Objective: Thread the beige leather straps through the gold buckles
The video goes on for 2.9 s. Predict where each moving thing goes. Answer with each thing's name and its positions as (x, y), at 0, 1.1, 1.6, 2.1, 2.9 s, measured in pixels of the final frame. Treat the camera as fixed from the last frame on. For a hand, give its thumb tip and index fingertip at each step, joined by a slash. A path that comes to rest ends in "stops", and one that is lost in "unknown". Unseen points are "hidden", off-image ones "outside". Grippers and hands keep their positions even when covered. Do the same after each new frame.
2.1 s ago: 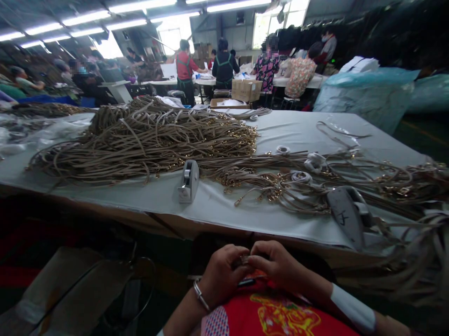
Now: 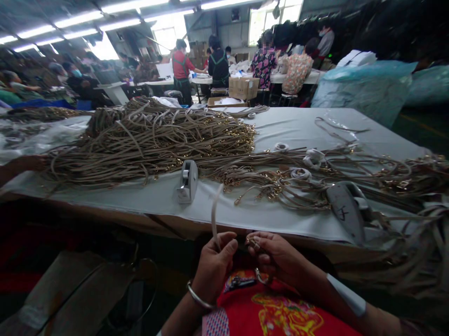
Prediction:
beige leather strap: (215, 229) (235, 235) (232, 231) (231, 232) (211, 224)
short beige strap with gold buckle: (257, 257) (244, 243) (249, 248) (246, 248) (247, 243)
left hand: (237, 240)/(234, 237) (243, 248)/(243, 244) (239, 236)/(238, 247) (237, 238)/(236, 249) (217, 231)/(214, 242)
right hand: (251, 242)/(248, 242) (249, 250)/(240, 247) (250, 244)/(241, 246) (253, 253)/(248, 250) (284, 263)/(265, 248)

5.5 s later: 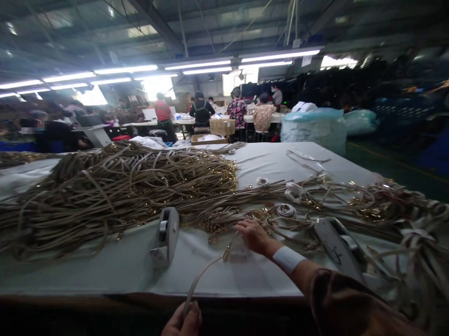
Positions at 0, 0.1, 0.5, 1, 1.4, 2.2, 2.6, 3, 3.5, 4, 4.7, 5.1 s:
beige leather strap: hidden hidden (177, 295) (209, 309) (199, 319) (215, 320) outside (222, 332) (213, 315) (214, 327) (222, 329) (223, 334)
short beige strap with gold buckle: (234, 239) (232, 241) (243, 252) (241, 327) outside outside outside outside outside outside outside outside
right hand: (243, 237)/(235, 233) (238, 239)/(231, 237) (230, 235)/(224, 236) (251, 255)/(248, 251) (263, 328)/(257, 311) outside outside outside outside outside outside outside

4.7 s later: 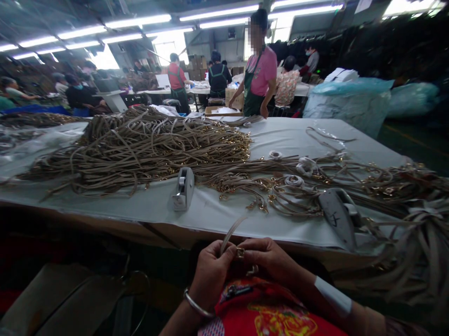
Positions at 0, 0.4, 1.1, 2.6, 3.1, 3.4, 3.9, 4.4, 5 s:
beige leather strap: (229, 235) (229, 238) (232, 239) (248, 228) (252, 221) (240, 221) (223, 221) (224, 224) (221, 230)
short beige strap with gold buckle: (246, 259) (246, 260) hidden (264, 236) (261, 255) (258, 249) (252, 241) (248, 241) (247, 244)
left hand: (239, 247)/(236, 253) (240, 249)/(237, 254) (241, 249)/(238, 256) (237, 236)/(238, 234) (250, 237)/(254, 241) unknown
right hand: (244, 257)/(237, 254) (245, 258)/(238, 256) (238, 260)/(236, 256) (269, 217)/(262, 218) (249, 239)/(244, 242) unknown

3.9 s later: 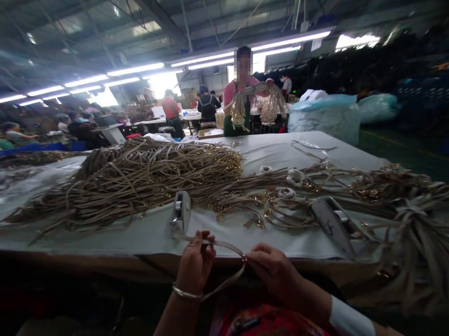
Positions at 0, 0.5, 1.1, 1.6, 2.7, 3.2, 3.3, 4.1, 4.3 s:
beige leather strap: (217, 244) (219, 246) (216, 252) (210, 248) (232, 242) (254, 242) (253, 239) (260, 274) (258, 280)
short beige strap with gold buckle: (247, 260) (243, 262) (242, 265) (240, 266) hidden hidden hidden hidden hidden
left hand: (202, 232)/(206, 233) (228, 246)/(229, 244) (236, 261)/(236, 256) (223, 252)/(230, 255) (240, 258)/(242, 268) (252, 271)/(254, 266) (250, 268)/(251, 261) (244, 280)/(253, 266) (251, 283)/(259, 282)
right hand: (251, 262)/(244, 265) (248, 265)/(244, 272) (248, 267)/(240, 269) (247, 269)/(238, 271) (246, 276)/(242, 282) (250, 274)/(239, 265) (249, 271)/(241, 268) (237, 290)/(238, 291) (242, 289)/(241, 289)

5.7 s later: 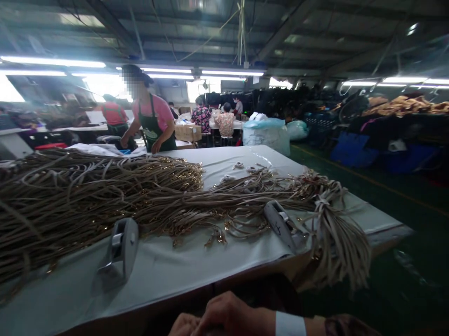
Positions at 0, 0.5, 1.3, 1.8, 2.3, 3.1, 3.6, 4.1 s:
beige leather strap: hidden hidden (205, 329) (212, 318) outside outside outside outside

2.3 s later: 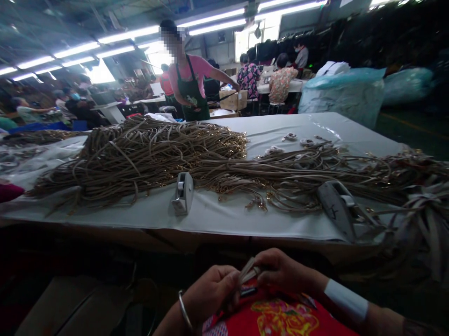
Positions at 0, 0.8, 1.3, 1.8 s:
left hand: (242, 272)/(241, 295) (245, 277)/(238, 295) (254, 288)/(249, 306) (255, 276)/(253, 290)
right hand: (257, 284)/(251, 280) (255, 282)/(254, 282) (251, 293)/(258, 294) (258, 281)/(256, 275)

